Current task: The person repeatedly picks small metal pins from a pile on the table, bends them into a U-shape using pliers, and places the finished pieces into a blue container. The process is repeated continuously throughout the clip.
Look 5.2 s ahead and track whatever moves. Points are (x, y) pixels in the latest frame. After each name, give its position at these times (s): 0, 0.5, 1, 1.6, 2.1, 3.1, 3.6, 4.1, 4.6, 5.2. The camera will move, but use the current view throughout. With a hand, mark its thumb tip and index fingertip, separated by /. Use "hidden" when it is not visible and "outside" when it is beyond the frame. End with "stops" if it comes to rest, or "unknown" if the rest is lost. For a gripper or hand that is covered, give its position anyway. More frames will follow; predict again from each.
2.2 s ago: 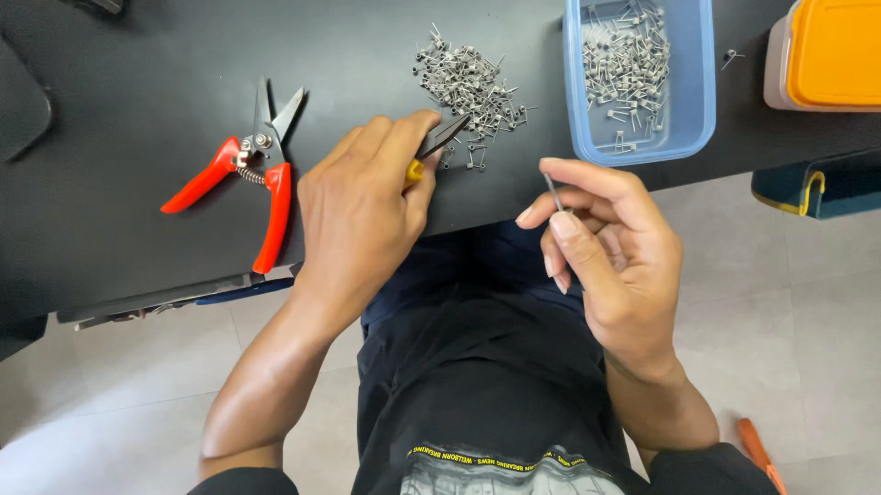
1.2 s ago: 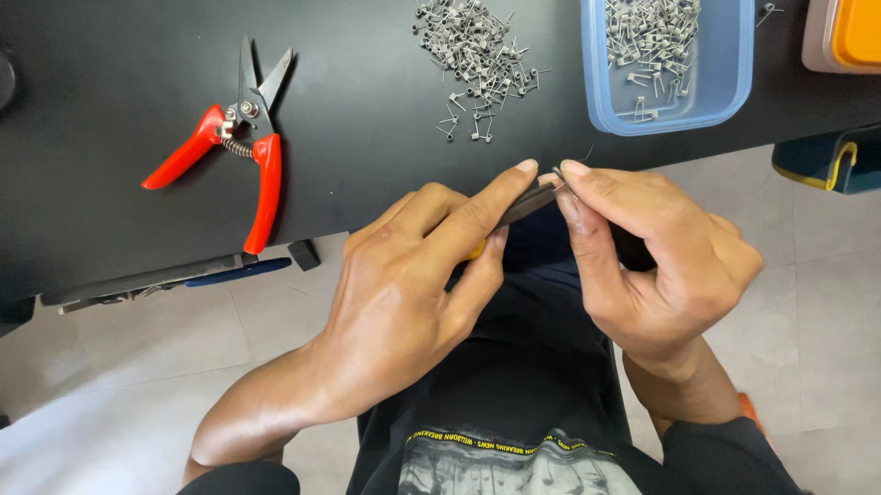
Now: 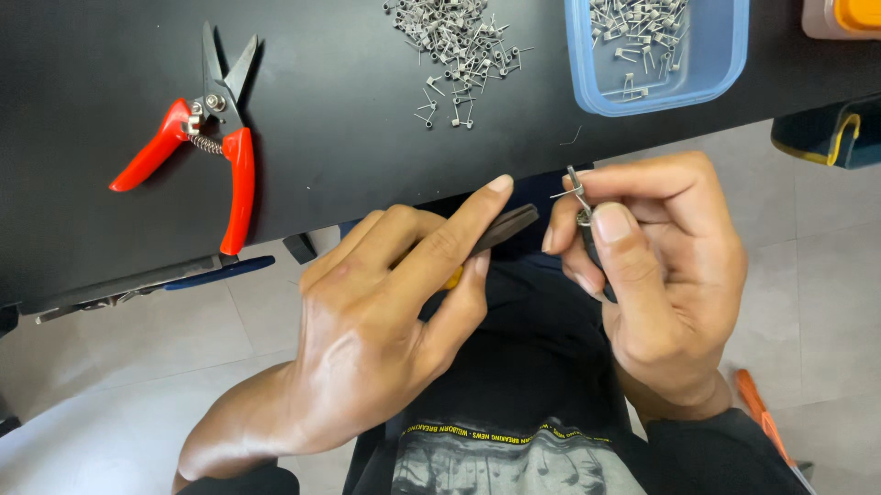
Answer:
yellow-handled flat-nose pliers: (465, 256) (495, 252) (489, 260) (476, 257) (415, 129) (470, 232) (483, 257) (472, 254) (504, 250) (499, 249)
thin metal rod tool with black handle: (585, 219) (590, 237) (597, 241) (616, 243) (591, 160) (575, 201) (589, 229) (593, 223) (593, 237) (609, 230)
small metal spring pin: (577, 190) (582, 207) (591, 216) (604, 218) hidden hidden hidden hidden hidden hidden
small metal spring pin: hidden hidden hidden hidden hidden (546, 176) (571, 199) (585, 196) (582, 208) (600, 204)
left hand: (476, 244)/(497, 187) (496, 233)/(531, 189) (487, 243)/(527, 204) (462, 239)/(511, 200) (435, 115)/(413, 119) (475, 223)/(499, 164) (489, 239)/(516, 189) (477, 242)/(506, 193) (501, 236)/(544, 192) (489, 229)/(535, 186)
right hand: (608, 212)/(588, 192) (599, 214)/(603, 210) (604, 202)/(583, 224) (622, 213)/(627, 216) (588, 149)/(584, 93) (560, 179)/(568, 167) (590, 203)/(587, 193) (614, 214)/(597, 195) (601, 215)/(598, 208) (612, 198)/(619, 202)

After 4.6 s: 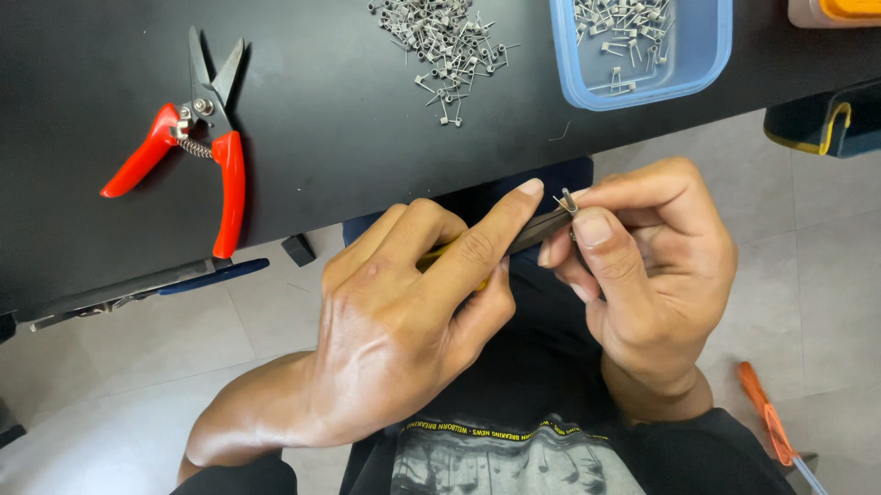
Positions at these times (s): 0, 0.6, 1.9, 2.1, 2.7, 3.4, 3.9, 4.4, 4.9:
yellow-handled flat-nose pliers: (493, 250) (488, 249) (455, 139) (423, 169) (453, 214) (467, 249) (468, 250) (497, 246) (496, 245)
thin metal rod tool with black handle: (581, 235) (597, 228) (550, 169) (531, 202) (561, 178) (581, 215) (589, 219) (589, 236) (599, 227)
small metal spring pin: hidden hidden hidden (499, 171) (532, 154) (563, 183) (583, 193) (583, 210) (593, 204)
small metal spring pin: hidden hidden hidden (496, 140) (495, 155) (493, 172) stops
left hand: (490, 236)/(531, 191) (478, 229)/(521, 185) (433, 148)/(452, 122) (476, 165)/(476, 165) (467, 208)/(484, 145) (489, 239)/(510, 185) (477, 239)/(498, 187) (493, 231)/(536, 192) (480, 225)/(529, 185)
right hand: (588, 213)/(586, 206) (598, 196)/(607, 200) (548, 159)/(528, 127) (523, 187)/(520, 183) (539, 162)/(548, 147) (579, 191)/(584, 177) (611, 212)/(594, 189) (599, 213)/(601, 211) (606, 192)/(601, 202)

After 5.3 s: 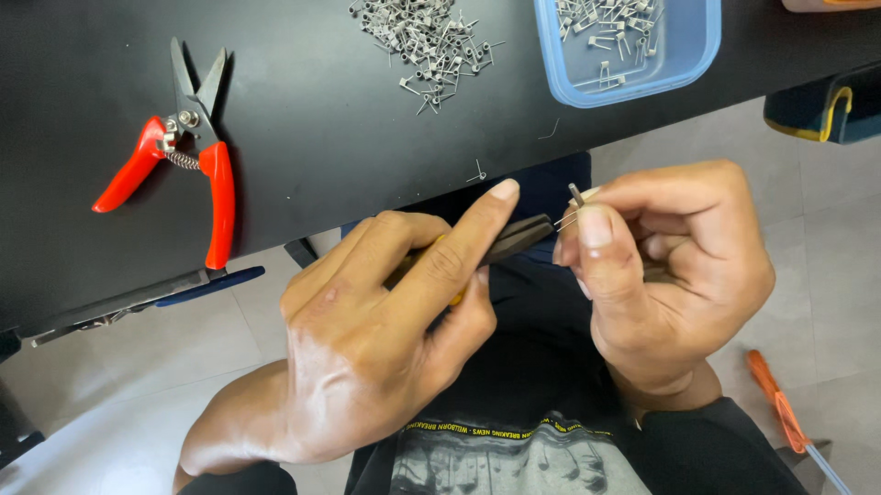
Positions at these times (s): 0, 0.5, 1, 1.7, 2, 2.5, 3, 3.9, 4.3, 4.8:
yellow-handled flat-nose pliers: (471, 256) (456, 186) (499, 264) (478, 294) (468, 241) (488, 262) (475, 270) (503, 261) (479, 251) (488, 248)
thin metal rod tool with black handle: (591, 231) (639, 146) (545, 235) (571, 240) (589, 212) (599, 219) (597, 258) (598, 247) (590, 230) (608, 214)
small metal spring pin: (482, 175) (482, 175) (525, 200) (552, 213) (556, 184) (574, 190) (580, 226) (596, 223) (586, 202) (598, 197)
left hand: (456, 240)/(500, 198) (496, 178)/(454, 169) (519, 214)/(511, 199) (487, 276)/(528, 220) (476, 234)/(503, 176) (492, 252)/(513, 195) (489, 251)/(523, 210) (494, 236)/(538, 200) (477, 234)/(517, 192) (470, 227)/(510, 186)
right hand: (593, 206)/(599, 207) (645, 132)/(671, 53) (550, 215)/(507, 181) (573, 222)/(536, 197) (566, 192)/(583, 173) (585, 208)/(606, 188) (598, 224)/(589, 229) (611, 223)/(607, 219) (598, 190)/(576, 209) (617, 190)/(624, 189)

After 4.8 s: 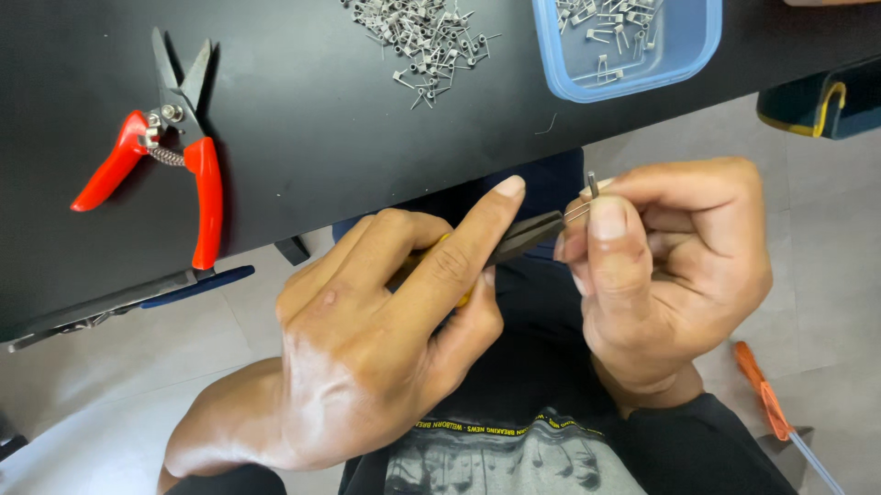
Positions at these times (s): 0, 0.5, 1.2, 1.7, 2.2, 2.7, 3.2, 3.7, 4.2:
yellow-handled flat-nose pliers: (482, 256) (360, 111) (382, 216) (437, 228) (465, 265) (462, 268) (480, 259) (493, 275) (483, 254)
thin metal rod tool with black handle: (603, 220) (643, 133) (505, 207) (554, 194) (583, 214) (585, 250) (584, 229) (594, 250) (600, 226)
small metal spring pin: hidden hidden (468, 183) (524, 168) (558, 186) (572, 223) (580, 203) (589, 224) (588, 204)
left hand: (463, 233)/(504, 193) (372, 106)/(372, 72) (451, 191)/(441, 183) (457, 211)/(468, 146) (479, 250)/(490, 191) (482, 248)/(512, 199) (477, 239)/(514, 200) (494, 247)/(530, 205) (464, 231)/(508, 188)
right hand: (612, 196)/(619, 194) (652, 121)/(678, 36) (490, 206)/(481, 169) (533, 176)/(549, 157) (570, 198)/(587, 178) (594, 223)/(582, 222) (603, 220)/(599, 202) (605, 224)/(599, 221) (602, 196)/(609, 199)

